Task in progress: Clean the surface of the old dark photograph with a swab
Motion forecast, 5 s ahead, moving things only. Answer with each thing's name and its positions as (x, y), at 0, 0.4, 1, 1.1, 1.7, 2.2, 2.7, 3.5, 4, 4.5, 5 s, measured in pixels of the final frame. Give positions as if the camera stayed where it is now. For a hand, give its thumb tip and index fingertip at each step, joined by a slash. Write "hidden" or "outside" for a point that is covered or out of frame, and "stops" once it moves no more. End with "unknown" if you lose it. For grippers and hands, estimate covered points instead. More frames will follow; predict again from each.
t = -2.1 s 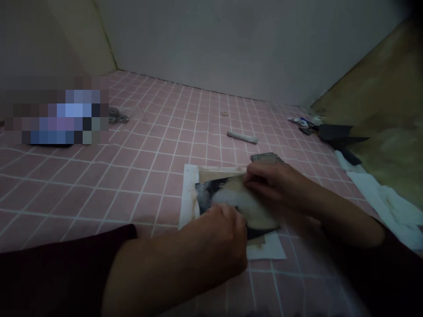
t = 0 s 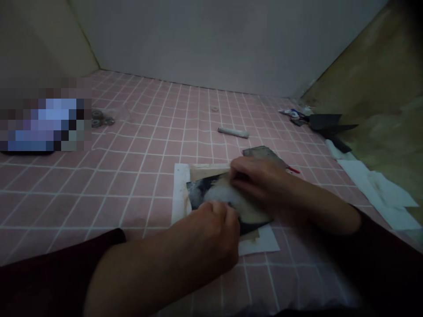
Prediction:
small metal ring: hidden hidden (233, 184) (234, 184) (235, 182) (231, 182) (225, 184) (221, 176) (216, 185) hidden hidden
left hand: (221, 232)/(217, 234) (223, 231)/(218, 234) (224, 231)/(220, 230) (224, 231)/(220, 230) (228, 196)/(224, 199) (220, 189)/(228, 190) (218, 189)/(222, 194) (209, 185)/(210, 189) (208, 186)/(214, 191) (217, 183)/(221, 186) (215, 181)/(215, 184)
right hand: (237, 182)/(238, 186) (239, 180)/(238, 185) (237, 182)/(233, 178) (236, 181)/(231, 177) (233, 183)/(228, 178) (231, 192)/(228, 183) (230, 192)/(228, 186) (231, 191)/(223, 191) (232, 210)/(228, 213) stops

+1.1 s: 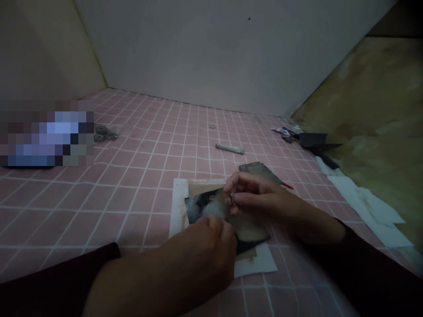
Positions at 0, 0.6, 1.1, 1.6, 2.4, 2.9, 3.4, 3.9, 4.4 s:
small metal ring: (231, 201) (232, 198) (228, 198) (223, 200) (218, 191) (213, 201) hidden hidden hidden
left hand: (222, 249)/(217, 248) (225, 212)/(222, 215) (218, 204)/(225, 206) (216, 205)/(219, 210) (207, 201)/(207, 205) (206, 202)/(211, 206) (215, 198)/(219, 201) (212, 196)/(212, 199) (210, 199)/(212, 202)
right hand: (233, 198)/(228, 193) (230, 199)/(226, 194) (228, 208)/(226, 200) (227, 208)/(226, 202) (228, 207)/(220, 207) (229, 227)/(225, 230) (232, 228)/(222, 228) (231, 230)/(224, 230) (225, 240)/(218, 235)

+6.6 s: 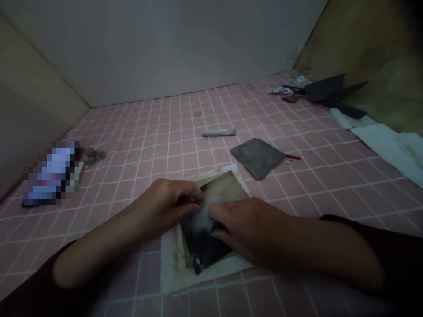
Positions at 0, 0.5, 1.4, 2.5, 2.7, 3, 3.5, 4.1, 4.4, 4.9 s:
small metal ring: (198, 200) (202, 192) (201, 195) (200, 195) (204, 193) (201, 200) (200, 194) (200, 196) (194, 202) (206, 192)
left hand: (201, 204)/(206, 201) (202, 199)/(208, 194) (209, 203)/(209, 197) (208, 199)/(207, 194) (209, 199)/(206, 192) (206, 203)/(205, 199) (203, 198)/(203, 192) (204, 199)/(201, 194) (205, 204)/(201, 196) (205, 199)/(204, 193)
right hand: (218, 234)/(214, 226) (219, 235)/(216, 227) (218, 234)/(212, 224) (216, 233)/(207, 217) (217, 233)/(210, 216) (218, 233)/(211, 217) (218, 232)/(215, 219) stops

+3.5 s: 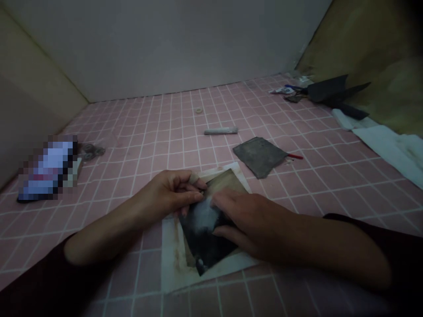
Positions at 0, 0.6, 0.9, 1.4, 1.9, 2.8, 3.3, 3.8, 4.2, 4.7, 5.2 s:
small metal ring: (202, 192) (201, 194) (195, 200) (208, 190) (197, 198) (206, 188) (197, 197) (202, 194) (208, 193) (204, 195) (194, 202)
left hand: (205, 196)/(204, 191) (206, 197)/(202, 192) (207, 202)/(202, 195) (207, 197)/(206, 191) (207, 203)/(204, 194) (208, 197)/(205, 186) (208, 205)/(206, 192) (207, 201)/(205, 189) (209, 200)/(206, 189) (203, 205)/(204, 194) (205, 210)/(205, 197)

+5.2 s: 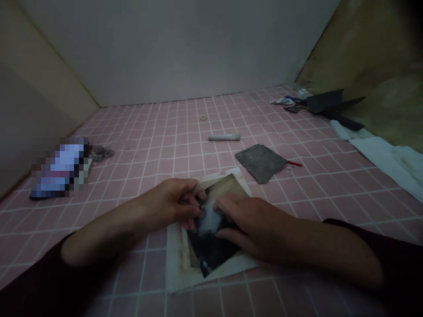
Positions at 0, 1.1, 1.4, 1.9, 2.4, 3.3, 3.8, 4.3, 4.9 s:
small metal ring: (200, 203) (203, 198) (201, 201) (213, 191) (207, 199) (213, 193) (203, 199) (210, 196) (203, 200)
left hand: (210, 211)/(209, 199) (212, 202)/(209, 192) (212, 206)/(209, 195) (214, 199)/(212, 189) (213, 204)/(210, 196) (213, 201)/(211, 191) (211, 206)/(209, 196) (213, 202)/(211, 192) (211, 205)/(210, 197)

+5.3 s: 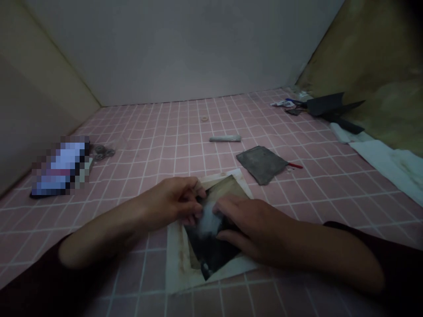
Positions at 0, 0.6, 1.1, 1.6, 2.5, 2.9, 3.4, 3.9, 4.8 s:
small metal ring: (200, 201) (213, 193) (201, 201) (210, 196) (207, 194) (205, 197) (205, 197) (212, 191) (202, 202)
left hand: (212, 206)/(210, 198) (214, 202)/(212, 194) (212, 205)/(211, 197) (215, 204)/(214, 195) (214, 202)/(213, 196) (215, 204)/(213, 199) (216, 202)/(214, 197) (217, 199)/(216, 194) (216, 207)/(214, 202)
right hand: (224, 234)/(223, 226) (224, 234)/(220, 222) (224, 235)/(222, 225) (223, 234)/(217, 219) (223, 234)/(217, 221) stops

